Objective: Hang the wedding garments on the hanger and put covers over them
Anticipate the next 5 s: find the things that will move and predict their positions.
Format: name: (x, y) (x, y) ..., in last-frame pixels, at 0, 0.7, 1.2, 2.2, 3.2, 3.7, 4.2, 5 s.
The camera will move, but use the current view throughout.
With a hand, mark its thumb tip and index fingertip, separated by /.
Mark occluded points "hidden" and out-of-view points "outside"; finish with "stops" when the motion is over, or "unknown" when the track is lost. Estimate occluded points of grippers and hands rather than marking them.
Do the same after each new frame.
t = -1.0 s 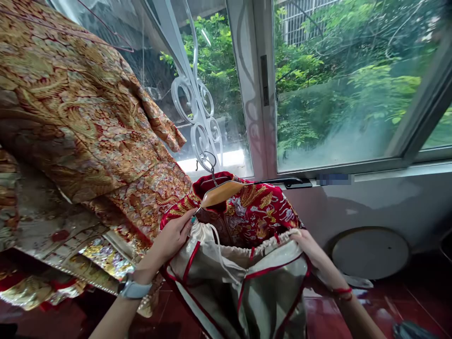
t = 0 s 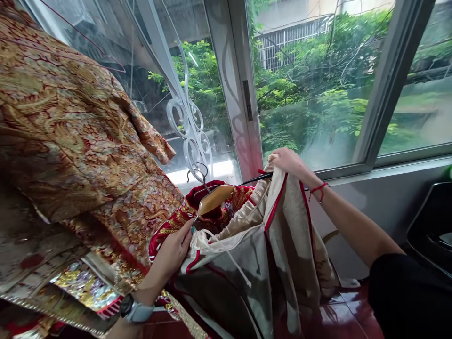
cream drawstring skirt with red trim: (258, 264) (243, 268) (249, 274) (242, 263) (248, 273) (244, 266) (243, 271) (243, 276)
left hand: (190, 229)/(196, 218) (192, 236)/(196, 222) (187, 231)/(191, 221) (187, 227)/(191, 219) (184, 228)/(189, 218) (186, 226)/(189, 218) (188, 228)/(189, 227) (186, 261)/(184, 248)
right hand: (274, 160)/(269, 164) (239, 176)/(232, 179) (247, 220)/(238, 206) (266, 182)/(265, 176) (289, 192)/(285, 189) (275, 196)/(269, 188) (256, 187)/(246, 188) (251, 194)/(248, 184)

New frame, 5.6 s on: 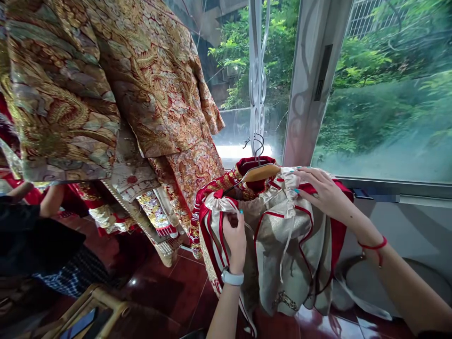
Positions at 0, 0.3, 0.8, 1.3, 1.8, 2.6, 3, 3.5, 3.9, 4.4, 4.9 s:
cream drawstring skirt with red trim: (275, 240) (276, 241) (276, 252) (268, 249) (269, 245) (258, 247) (260, 241) (265, 238) (266, 247) (261, 245) (262, 248)
left hand: (240, 210)/(237, 210) (229, 222)/(228, 225) (210, 196)/(202, 198) (175, 187)/(168, 187) (258, 214)/(257, 214) (213, 190)/(212, 191) (227, 181)/(226, 183) (226, 192)/(219, 180) (220, 189)/(220, 185) (224, 176)/(225, 174) (231, 183)/(226, 178)
right hand: (298, 190)/(291, 174) (294, 186)/(289, 169) (283, 181)/(281, 179) (283, 184)/(276, 179) (282, 183)/(274, 179) (280, 181)/(273, 179) (281, 180)/(278, 183) (283, 174)/(280, 173) (283, 175)/(279, 180) (281, 179)/(279, 186) (293, 185)/(291, 170)

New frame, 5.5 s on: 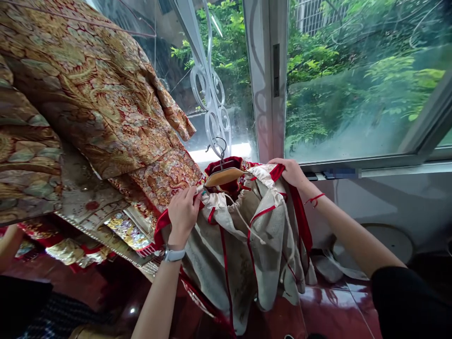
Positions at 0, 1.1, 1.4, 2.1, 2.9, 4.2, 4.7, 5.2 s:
cream drawstring skirt with red trim: (240, 245) (241, 250) (242, 250) (225, 258) (231, 257) (237, 247) (228, 250) (230, 246)
right hand: (282, 171)/(267, 166) (257, 178)/(253, 174) (258, 179)/(254, 174) (258, 186)/(247, 182) (258, 182)/(248, 179) (264, 222)/(254, 217) (209, 237)/(211, 243) (229, 229)/(231, 234)

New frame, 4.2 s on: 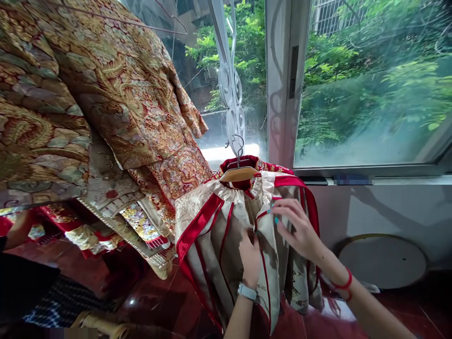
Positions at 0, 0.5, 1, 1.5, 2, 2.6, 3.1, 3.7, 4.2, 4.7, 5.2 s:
cream drawstring skirt with red trim: (247, 245) (244, 245) (241, 243) (240, 238) (239, 240) (239, 242) (240, 237) (241, 239) (239, 238) (238, 239) (239, 234)
right hand: (281, 220)/(271, 215) (226, 230)/(225, 237) (242, 226)/(242, 232) (272, 230)/(271, 230) (276, 242)/(278, 244) (272, 259)/(268, 255) (263, 253)/(264, 254) (267, 249)/(266, 248) (263, 223)/(264, 218) (260, 231)/(261, 223) (259, 229)/(256, 229)

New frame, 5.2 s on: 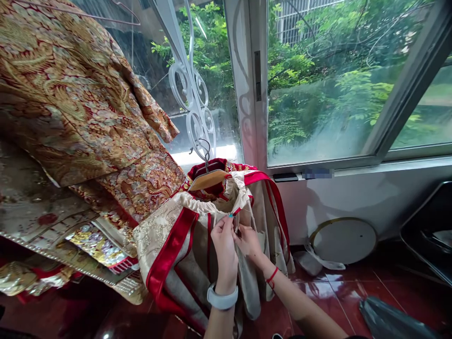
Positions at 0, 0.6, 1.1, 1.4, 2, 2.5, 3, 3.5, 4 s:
cream drawstring skirt with red trim: (212, 245) (217, 251) (217, 251) (217, 258) (220, 262) (222, 257) (216, 268) (220, 258) (222, 265)
left hand: (233, 216)/(229, 228) (225, 211)/(225, 222) (226, 228)/(230, 227) (235, 248)/(237, 243) (217, 268)/(222, 259) (159, 265)/(150, 250) (174, 281)/(138, 271) (173, 283)/(142, 286) (250, 290)/(261, 305)
right hand: (235, 234)/(233, 234) (238, 243)/(239, 248) (226, 205)/(226, 216) (215, 213)/(221, 231) (195, 211)/(206, 220) (198, 212)/(211, 216) (195, 214)/(207, 219) (197, 214)/(208, 222) (211, 212)/(217, 219)

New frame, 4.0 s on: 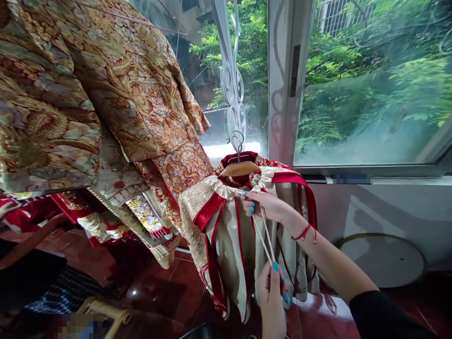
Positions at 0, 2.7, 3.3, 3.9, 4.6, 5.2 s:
cream drawstring skirt with red trim: (247, 240) (268, 238) (265, 234) (241, 225) (254, 233) (264, 238)
right hand: (241, 195)/(245, 202) (272, 226)/(273, 228) (272, 203)/(257, 208) (250, 203)/(249, 205) (264, 209)/(258, 217) (272, 201)/(263, 205)

